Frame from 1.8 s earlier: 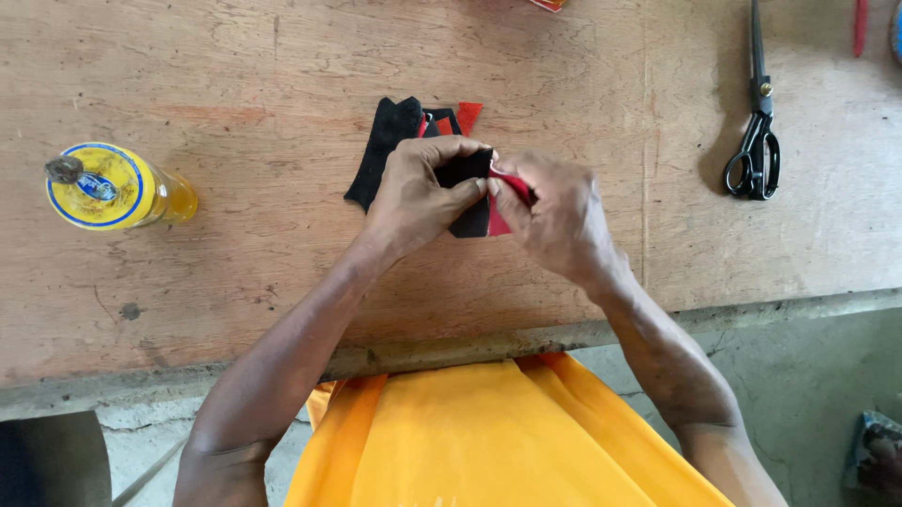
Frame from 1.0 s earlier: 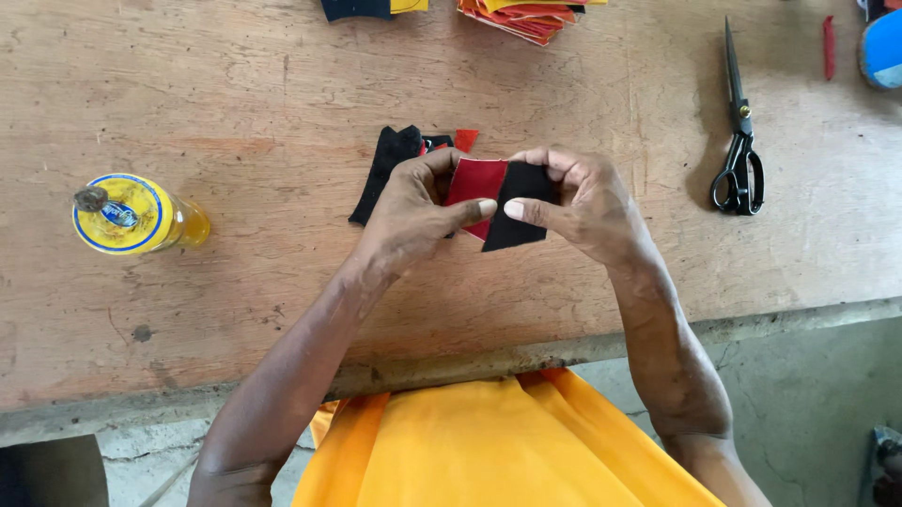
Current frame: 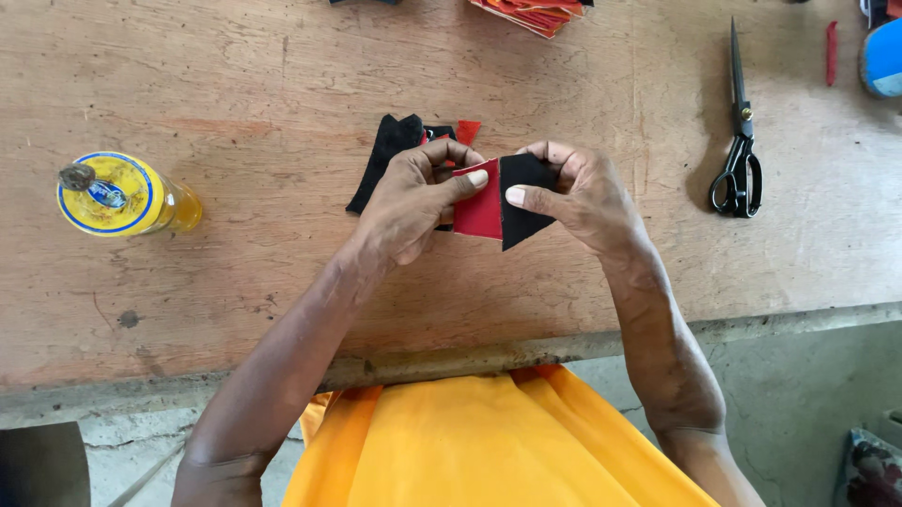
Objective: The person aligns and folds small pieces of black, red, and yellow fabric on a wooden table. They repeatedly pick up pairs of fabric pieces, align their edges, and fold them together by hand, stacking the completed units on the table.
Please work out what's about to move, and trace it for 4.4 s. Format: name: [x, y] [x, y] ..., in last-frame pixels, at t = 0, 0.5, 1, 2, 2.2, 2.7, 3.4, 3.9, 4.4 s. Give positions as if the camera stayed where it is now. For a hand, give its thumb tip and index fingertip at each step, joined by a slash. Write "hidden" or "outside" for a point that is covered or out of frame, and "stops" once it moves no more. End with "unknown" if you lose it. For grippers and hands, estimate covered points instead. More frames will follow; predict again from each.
left hand: [482, 176]/[479, 168] [483, 168]/[480, 158] [486, 184]/[480, 154] [485, 188]/[476, 152] [476, 174]/[470, 145] [476, 169]/[476, 153] [480, 174]/[489, 164] stops
right hand: [513, 195]/[512, 167] [516, 184]/[516, 153] [508, 185]/[516, 155] [498, 185]/[504, 161] [500, 183]/[506, 165] [506, 170]/[511, 159] stops

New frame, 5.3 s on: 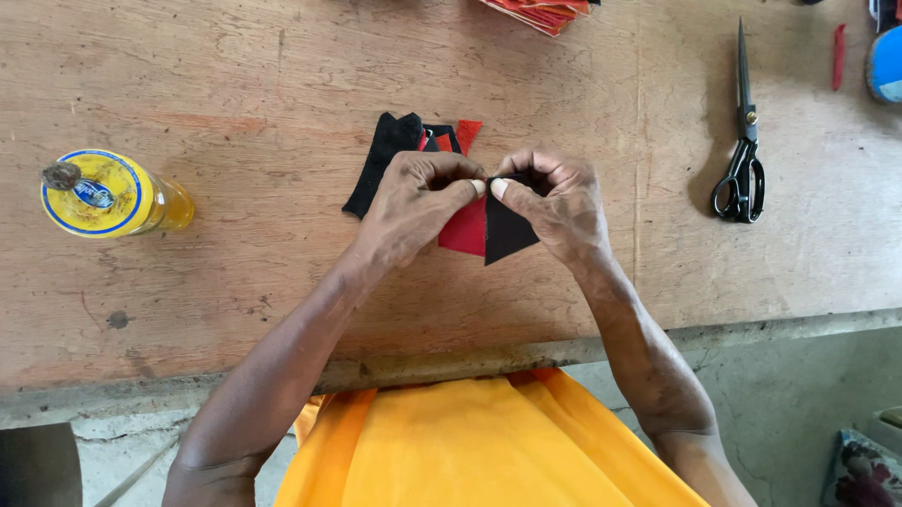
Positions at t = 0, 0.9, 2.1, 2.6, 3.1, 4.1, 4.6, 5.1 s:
crimson red fabric piece: [465, 227] [472, 219] [475, 191] [511, 188] [489, 202] stops
black angular fabric piece: [509, 224] [520, 215] [514, 196] [552, 180] [523, 193] [523, 193] [523, 189] [520, 196]
orange-red fabric strip: [468, 134] [468, 134] [468, 134] [474, 127] [440, 112] [448, 152] stops
small pile of black and red fabric pieces: [386, 156] [386, 156] [386, 156] [389, 171] [356, 163] [371, 171] stops
left hand: [479, 185]/[486, 183] [488, 189]/[490, 175] [488, 188]/[497, 161] [494, 192]/[505, 151] [464, 188]/[476, 157] [493, 205]/[496, 178] [487, 206]/[493, 178] [482, 209]/[487, 180]
right hand: [497, 186]/[498, 179] [510, 188]/[509, 187] [498, 200]/[501, 193] [541, 180]/[553, 153] [549, 190]/[562, 145] [550, 236]/[512, 185] [543, 244]/[500, 194] [556, 265]/[499, 230]

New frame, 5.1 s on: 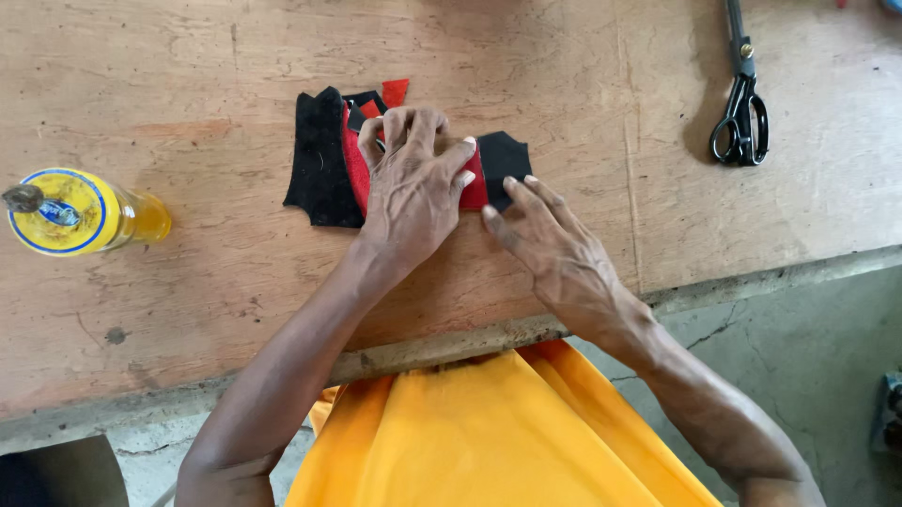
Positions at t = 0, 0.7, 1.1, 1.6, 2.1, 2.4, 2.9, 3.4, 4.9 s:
black angular fabric piece: [505, 165] [512, 201] [508, 205] [506, 208] [507, 214] [508, 205] [503, 195] [504, 191] [507, 183]
left hand: [468, 183]/[470, 151] [449, 265]/[473, 231] [459, 281]/[475, 247] [462, 283]/[475, 255] [459, 283]/[474, 247] [458, 283]/[476, 245] [479, 238]/[482, 206] [465, 213]/[470, 163] [463, 211]/[470, 162]
right hand: [552, 235]/[485, 204] [495, 199]/[509, 140] [481, 183]/[506, 157] [479, 182]/[483, 143] [483, 200]/[494, 142] [498, 181]/[516, 141] [532, 169]/[520, 160] [528, 240]/[492, 197] [498, 262]/[484, 205]

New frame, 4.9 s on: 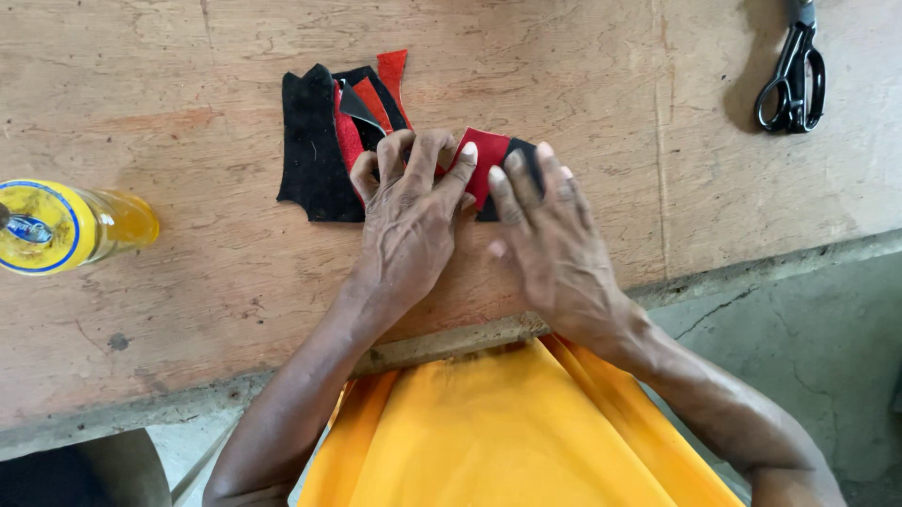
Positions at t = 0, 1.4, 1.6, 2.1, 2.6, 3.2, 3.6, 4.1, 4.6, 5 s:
crimson red fabric piece: [481, 161] [482, 146] [483, 137] [491, 141] [473, 147] [460, 203] [459, 218] [451, 217] outside outside
black angular fabric piece: [514, 169] [424, 165] [425, 161] [422, 152] [406, 148] [420, 170] [431, 177] [417, 163] outside outside
left hand: [467, 200]/[473, 148] [427, 108]/[431, 68] [421, 98]/[431, 73] [317, 39]/[418, 69] [329, 41]/[413, 64] [461, 142]/[455, 121] [460, 161]/[450, 151] [406, 126]/[416, 130] [393, 120]/[385, 101] [354, 82]/[346, 57]
right hand: [506, 253]/[490, 192] [602, 58]/[590, 82] [596, 53]/[592, 105] [566, 72]/[571, 80] [545, 95]/[552, 75] [483, 129]/[477, 123] [473, 142]/[466, 143] [454, 186]/[461, 139] outside outside

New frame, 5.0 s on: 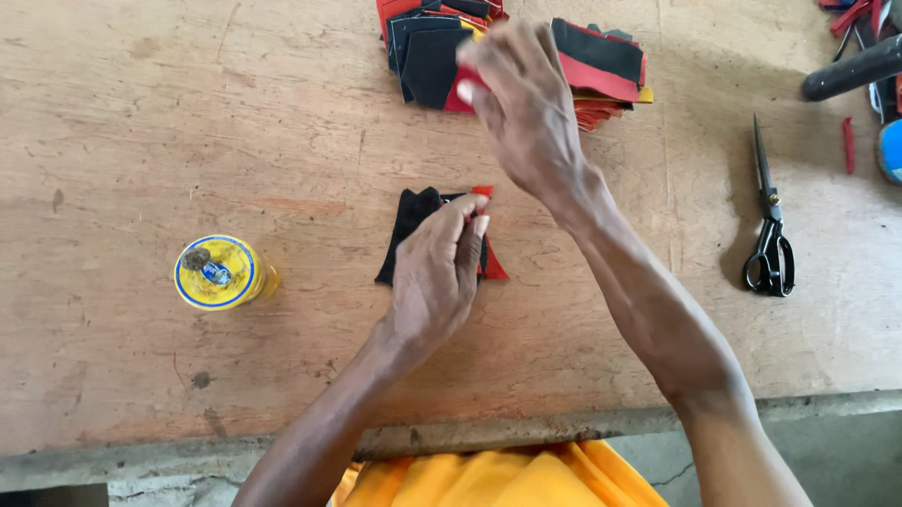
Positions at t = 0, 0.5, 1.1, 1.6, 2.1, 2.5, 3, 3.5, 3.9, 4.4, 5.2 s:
crimson red fabric piece: [464, 87] [494, 99] stops
black angular fabric piece: [430, 66] [441, 82] stops
black curved fabric piece: hidden hidden [487, 258] [487, 258] [487, 258] [498, 256] [581, 207] [546, 271] [562, 272] [574, 273] [541, 309]
orange-red fabric strip: [489, 242] [489, 242] [489, 242] [489, 242] [521, 270] [528, 269] [676, 256] [562, 343] [576, 353] [791, 418] [611, 327]
small pile of black and red fabric pieces: [410, 225] [410, 225] [410, 225] [410, 225] [410, 225] [457, 308] [440, 298] [430, 271] stops
left hand: [482, 217]/[480, 201] [499, 224]/[501, 212] [463, 228]/[465, 232] [475, 222]/[468, 191] [476, 225]/[469, 222] [495, 236]/[484, 227] [488, 239]/[465, 229] [516, 240]/[504, 213] [546, 258]/[537, 239] [559, 254]/[552, 241] [543, 272]/[535, 249]
right hand: [461, 91]/[467, 67] [510, 228]/[507, 227] [519, 251]/[530, 255] [489, 220]/[479, 185] [489, 214]/[501, 190] [493, 212]/[509, 187] [547, 256]/[538, 249] [555, 316]/[524, 292] [549, 324]/[536, 310] [715, 365]/[731, 333] [584, 275]/[579, 258]

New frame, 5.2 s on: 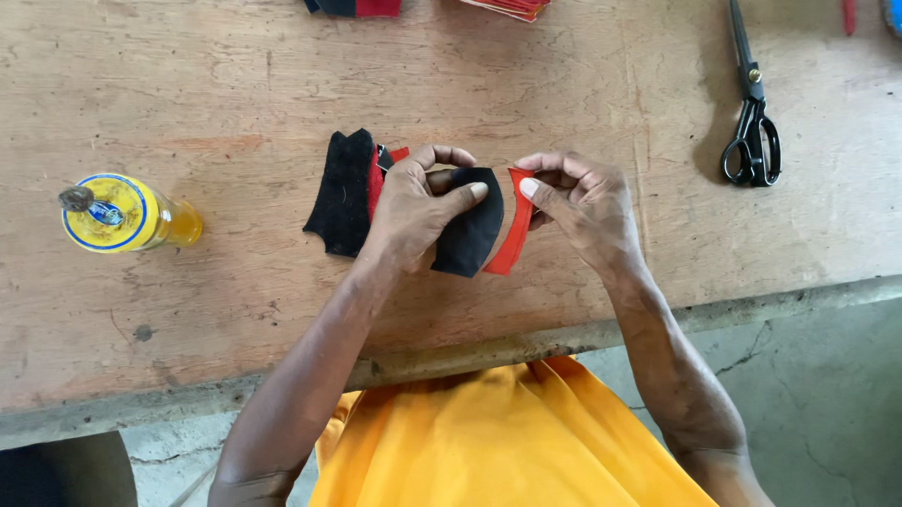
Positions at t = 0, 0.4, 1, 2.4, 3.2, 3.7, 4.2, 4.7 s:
black curved fabric piece: [471, 223] [464, 229] [465, 229] [465, 230] [464, 240] [467, 232] [462, 236] [455, 236]
orange-red fabric strip: [517, 224] [514, 230] [507, 229] [507, 232] [506, 246] [508, 228] [509, 237] [501, 235]
left hand: [482, 186]/[472, 162] [485, 192]/[471, 167] [485, 189]/[476, 166] [483, 190]/[475, 167] [486, 201]/[478, 172] [487, 203]/[479, 169] [482, 209]/[475, 169] [479, 207]/[466, 170]
right hand: [527, 186]/[522, 167] [520, 187]/[521, 169] [510, 187]/[513, 170] [506, 189]/[506, 173] [504, 194]/[503, 185] [508, 200]/[501, 178] [516, 201]/[504, 190] [505, 204]/[498, 189]

